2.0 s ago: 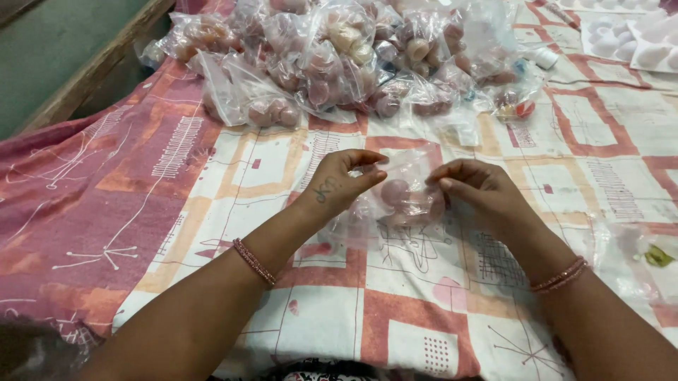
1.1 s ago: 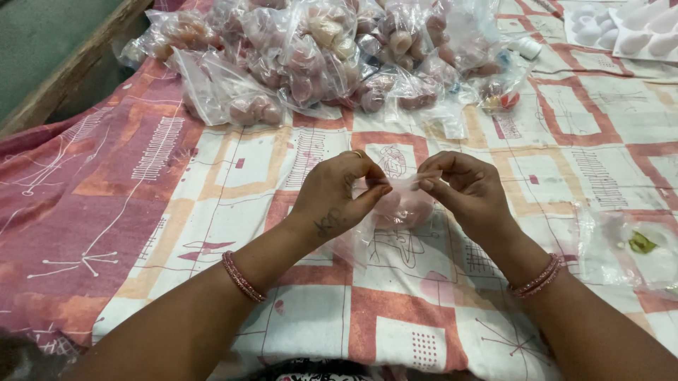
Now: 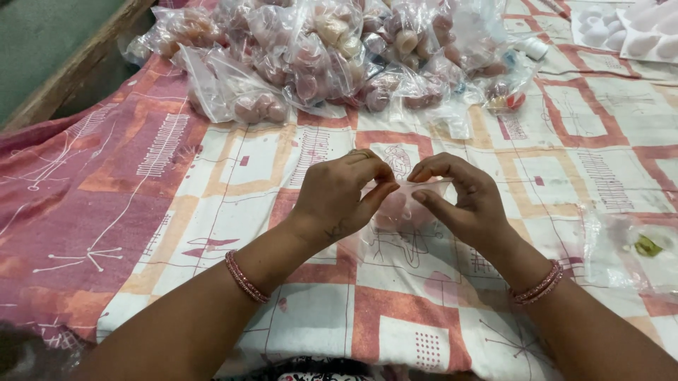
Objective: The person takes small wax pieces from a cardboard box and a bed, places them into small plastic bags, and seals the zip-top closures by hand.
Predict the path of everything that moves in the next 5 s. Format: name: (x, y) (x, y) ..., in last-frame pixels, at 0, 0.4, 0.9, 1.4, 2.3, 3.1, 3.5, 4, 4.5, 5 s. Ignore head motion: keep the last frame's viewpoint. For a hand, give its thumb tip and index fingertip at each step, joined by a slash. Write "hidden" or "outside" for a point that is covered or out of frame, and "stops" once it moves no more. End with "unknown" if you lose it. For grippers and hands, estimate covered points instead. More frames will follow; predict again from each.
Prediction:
small zip bag of pink wax pieces: (404, 206) (404, 207) (404, 199) (404, 194) (403, 201) (398, 185) (392, 182) stops
left hand: (396, 185)/(386, 180) (395, 191)/(386, 183) (382, 181)/(373, 173) (378, 175)/(365, 169) (392, 184)/(387, 173) (374, 157)/(379, 141) (365, 147)/(357, 143) (372, 160)/(372, 149) (364, 152)/(365, 143) (363, 152)/(355, 124)
right hand: (416, 192)/(419, 183) (418, 190)/(420, 183) (429, 178)/(434, 172) (440, 170)/(447, 168) (417, 188)/(419, 176) (441, 165)/(438, 155) (436, 162)/(428, 149) (430, 165)/(427, 155) (433, 162)/(429, 157) (420, 175)/(418, 153)

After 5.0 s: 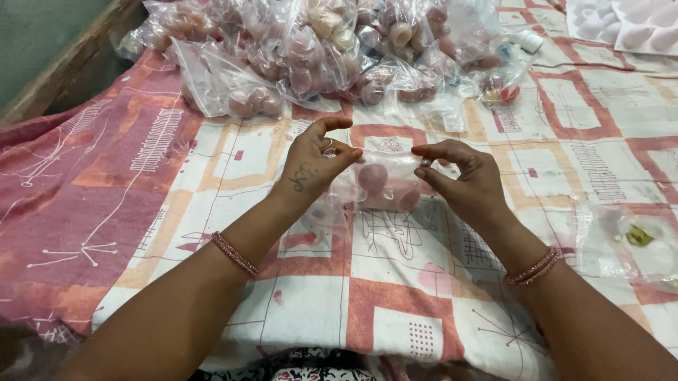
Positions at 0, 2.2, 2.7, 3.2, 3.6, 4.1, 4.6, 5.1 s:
small zip bag of pink wax pieces: (388, 184) outside outside hidden hidden hidden hidden hidden
wide zip bag of pink wax pieces: (214, 80) (214, 80) (214, 80) (214, 80) (214, 80) (240, 101) (361, 206) (365, 211)
clear bag of dark pink wax pieces: (252, 95) (252, 95) (252, 95) (252, 95) (252, 95) (257, 112) (376, 231) (379, 232)
left hand: (359, 151)/(351, 124) outside outside outside (237, 92)/(177, 46) (241, 71)/(238, 66) (359, 176)/(359, 166) (369, 184)/(369, 170)
right hand: (417, 173)/(414, 152) (415, 182)/(411, 177) (406, 180)/(405, 178) (404, 192)/(400, 190) (397, 200)/(397, 195) (397, 202)/(396, 195) (417, 180)/(413, 176) (407, 192)/(402, 184)

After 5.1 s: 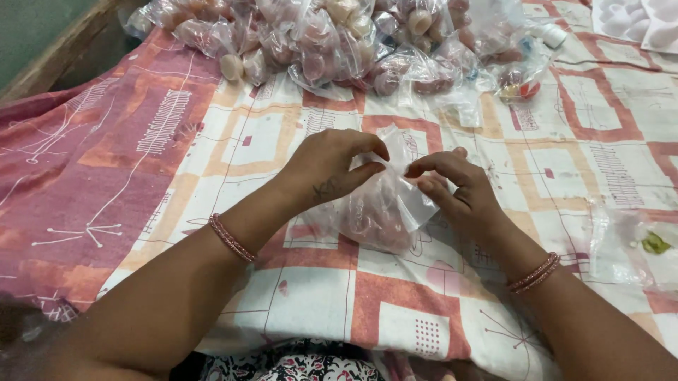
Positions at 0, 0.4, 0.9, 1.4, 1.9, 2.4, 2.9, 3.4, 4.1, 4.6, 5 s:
wide zip bag of pink wax pieces: (376, 199) (382, 212) (394, 183) (403, 172) (406, 188) (400, 181) (397, 194) (399, 202) (396, 203) stops
clear bag of dark pink wax pieces: (390, 220) (393, 229) (412, 217) (427, 200) (426, 205) (422, 211) (422, 211) (422, 211) hidden hidden hidden
left hand: (382, 171)/(383, 157) (403, 184)/(399, 166) (387, 160)/(381, 129) (387, 157)/(399, 109) (396, 176)/(404, 146) (376, 146)/(370, 135) (398, 167)/(396, 141) (394, 173)/(391, 170) (392, 170)/(387, 168) (396, 176)/(390, 168) (395, 178)/(390, 172)
right hand: (421, 181)/(415, 173) (403, 231)/(408, 169) (433, 174)/(434, 161) (452, 153)/(458, 126) (436, 169)/(444, 164) (453, 157)/(458, 152) (435, 170)/(446, 171) (422, 180)/(433, 178) (425, 177)/(439, 181) (424, 181)/(435, 179) (421, 183)/(431, 181)

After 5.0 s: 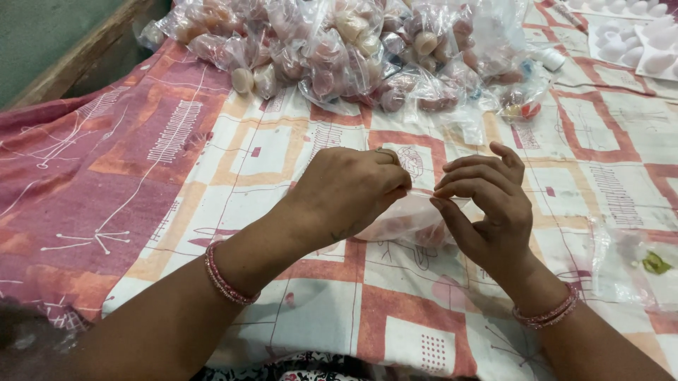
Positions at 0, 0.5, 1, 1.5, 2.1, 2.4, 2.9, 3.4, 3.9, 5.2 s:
wide zip bag of pink wax pieces: (403, 218) (410, 222) (410, 223) (410, 224) (414, 227) (414, 226) (411, 225) (413, 223) (412, 218) (407, 187)
left hand: (406, 192)/(401, 186) (416, 206)/(410, 196) (416, 196)/(404, 192) (416, 199)/(404, 195) (421, 207)/(414, 200) (418, 202)/(410, 197) (415, 199)/(410, 196) (422, 202)/(410, 193) (413, 194)/(400, 189) (385, 150)/(368, 152)
right hand: (431, 197)/(441, 196) (428, 198)/(435, 198) (429, 200)/(438, 200) (427, 203)/(437, 206) (427, 202)/(436, 205) (424, 204)/(434, 205) (424, 200)/(434, 204) (428, 199)/(438, 204) (439, 189)/(448, 191) (458, 188)/(469, 189)

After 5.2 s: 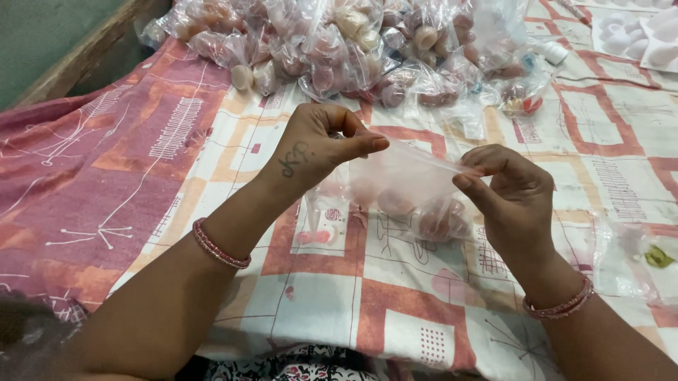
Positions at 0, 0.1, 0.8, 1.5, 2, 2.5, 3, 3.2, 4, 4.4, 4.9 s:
left hand: (383, 145)/(366, 147) (384, 150)/(371, 153) (376, 139)/(376, 118) (380, 148)/(379, 140) (371, 141)/(374, 127) (383, 155)/(392, 143) (379, 154)/(378, 148) (378, 151)/(382, 146) (367, 146)/(375, 135) (372, 150)/(376, 130) (371, 144)/(369, 143)
right hand: (458, 182)/(469, 183) (470, 178)/(477, 177) (468, 166)/(477, 158) (455, 167)/(459, 153) (464, 165)/(469, 157) (472, 158)/(466, 147) (463, 164)/(460, 155) (470, 160)/(467, 154) (460, 166)/(455, 146) (454, 169)/(454, 149) (457, 163)/(452, 158)

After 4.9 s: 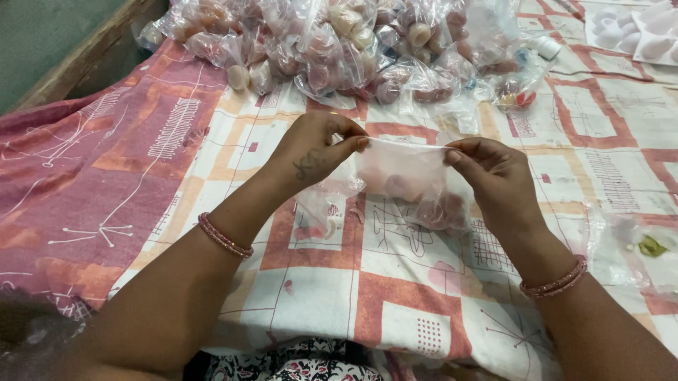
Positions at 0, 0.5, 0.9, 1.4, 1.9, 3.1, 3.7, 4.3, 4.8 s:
wide zip bag of pink wax pieces: (402, 169) (397, 173) (395, 167) (390, 183) (385, 189) (393, 195) (322, 170) outside hidden
left hand: (366, 140)/(365, 140) (362, 146)/(370, 140) (365, 143)/(366, 134) (350, 167)/(359, 160) (350, 179)/(357, 176) (383, 196)/(379, 187) (296, 186)/(286, 178) outside (324, 192)/(316, 159)
right hand: (451, 157)/(446, 152) (441, 166)/(441, 149) (440, 164)/(439, 156) (438, 174)/(435, 166) (415, 187)/(416, 171) (420, 181)/(424, 174) (446, 159)/(449, 147) unknown

